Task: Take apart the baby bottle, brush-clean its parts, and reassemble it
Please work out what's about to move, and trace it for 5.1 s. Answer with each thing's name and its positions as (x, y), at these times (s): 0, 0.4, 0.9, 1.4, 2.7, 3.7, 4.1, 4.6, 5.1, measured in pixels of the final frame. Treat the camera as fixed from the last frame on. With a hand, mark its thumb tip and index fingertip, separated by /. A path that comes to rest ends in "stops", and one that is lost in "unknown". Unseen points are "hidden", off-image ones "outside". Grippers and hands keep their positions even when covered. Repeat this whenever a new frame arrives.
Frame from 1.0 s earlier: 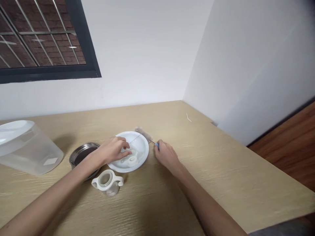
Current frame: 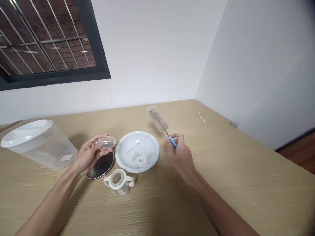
bottle brush with blue handle: (163, 128) (147, 136) (141, 145) (140, 146) (135, 150) (133, 153) (138, 148) (133, 152) (134, 153)
clear plastic bottle cap: (107, 142) (104, 145) (102, 151) (100, 151) (104, 151) (104, 153) (105, 153) (107, 153) (104, 153)
left hand: (107, 141)/(108, 135) (104, 150)/(101, 137) (103, 156)/(97, 143) (101, 155)/(97, 145) (99, 155)/(102, 159) (102, 156)/(103, 153) (108, 159)/(100, 147) (107, 159)/(98, 148) (106, 158)/(97, 148)
right hand: (169, 140)/(169, 138) (159, 149)/(157, 145) (154, 155)/(149, 150) (154, 157)/(149, 151) (152, 160)/(147, 154) (151, 161)/(146, 154) (153, 158)/(149, 152) (149, 162)/(144, 156) (150, 162)/(146, 156)

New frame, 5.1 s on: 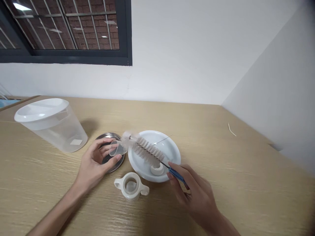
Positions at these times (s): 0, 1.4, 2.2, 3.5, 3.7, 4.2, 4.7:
bottle brush with blue handle: (154, 157) (160, 153) (164, 151) (187, 140) (187, 141) (199, 143) (186, 141)
clear plastic bottle cap: (118, 148) (116, 149) (115, 162) (98, 191) (98, 192) (99, 194) (100, 194)
left hand: (120, 156)/(111, 142) (120, 157)/(110, 140) (110, 168)/(118, 142) (84, 186)/(123, 165) (84, 187)/(123, 165) (85, 188)/(130, 167) (87, 187)/(127, 166)
right hand: (173, 174)/(169, 166) (175, 171)/(173, 163) (175, 170)/(175, 162) (139, 185)/(145, 170) (139, 186)/(145, 167) (139, 189)/(146, 168) (147, 186)/(148, 178)

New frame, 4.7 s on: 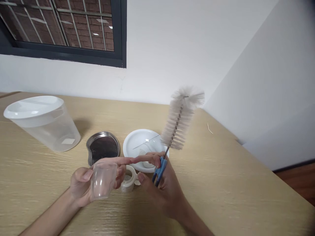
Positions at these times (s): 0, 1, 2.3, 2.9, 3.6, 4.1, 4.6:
bottle brush with blue handle: (174, 134) (175, 136) (180, 136) (172, 132) (144, 151) (155, 145) (153, 147)
clear plastic bottle cap: (103, 181) (106, 183) hidden (101, 167) (115, 145) stops
left hand: (92, 175)/(125, 158) (89, 182)/(131, 160) unknown
right hand: (143, 172)/(144, 165) (137, 177)/(155, 174) (152, 177)/(159, 171) (167, 145)/(170, 160) (159, 164)/(154, 159) (166, 159)/(164, 155) (164, 161)/(162, 156)

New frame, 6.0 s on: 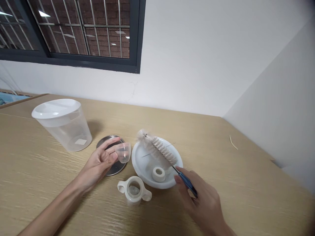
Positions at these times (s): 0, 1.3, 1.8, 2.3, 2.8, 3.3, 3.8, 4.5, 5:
bottle brush with blue handle: (166, 159) (167, 162) (158, 166) (157, 175) stops
clear plastic bottle cap: (123, 153) (123, 154) (120, 150) (121, 157) (124, 162) (122, 165) (123, 158) (123, 161) (123, 162)
left hand: (119, 151)/(121, 139) (125, 162)/(123, 145) (122, 157)/(119, 142) (121, 165)/(122, 148) (125, 174)/(126, 153) (124, 178)/(124, 151) (124, 167)/(121, 148) (126, 173)/(122, 149) (126, 174)/(123, 149)
right hand: (178, 178)/(176, 171) (180, 178)/(177, 171) (173, 182)/(169, 173) (175, 186)/(166, 179) (173, 183)/(173, 178) (176, 182)/(173, 183) (171, 186)/(174, 182) (175, 184)/(175, 181) (175, 183)/(175, 180)

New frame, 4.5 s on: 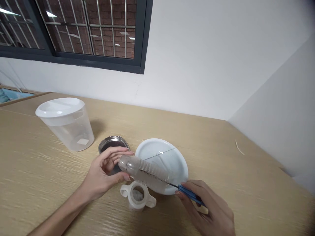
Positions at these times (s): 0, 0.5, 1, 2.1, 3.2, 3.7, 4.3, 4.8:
left hand: (130, 177)/(126, 151) (130, 178)/(127, 151) (130, 178)/(127, 152) (131, 181)/(129, 154) (130, 182)/(128, 154) (129, 170)/(124, 147) (130, 178)/(127, 152) (130, 170)/(125, 150)
right hand: (181, 190)/(182, 188) (181, 189)/(181, 187) (181, 190)/(180, 187) (182, 189)/(181, 187) (183, 191)/(180, 188) (181, 190)/(181, 189) (188, 185)/(181, 182) (183, 187)/(184, 186)

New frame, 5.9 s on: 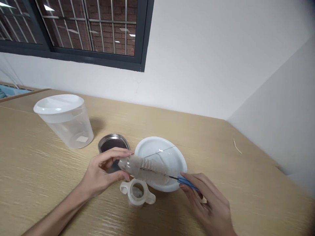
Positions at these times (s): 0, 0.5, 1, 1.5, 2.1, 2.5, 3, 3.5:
clear plastic bottle cap: (127, 164) (126, 158) (126, 159) (126, 163) (126, 163) (124, 158) (126, 163) (122, 157)
left hand: (130, 177)/(129, 156) (129, 169)/(127, 150) (128, 170)/(127, 151) (129, 174)/(128, 154) (129, 175)/(127, 154) (128, 166)/(125, 149) (128, 173)/(126, 153) (126, 162)/(125, 148)
right hand: (186, 184)/(181, 177) (177, 186)/(179, 177) (184, 186)/(181, 184) (185, 186)/(179, 182) (183, 188)/(179, 183) (183, 188)/(183, 184) (183, 189)/(180, 187) (185, 188)/(183, 185)

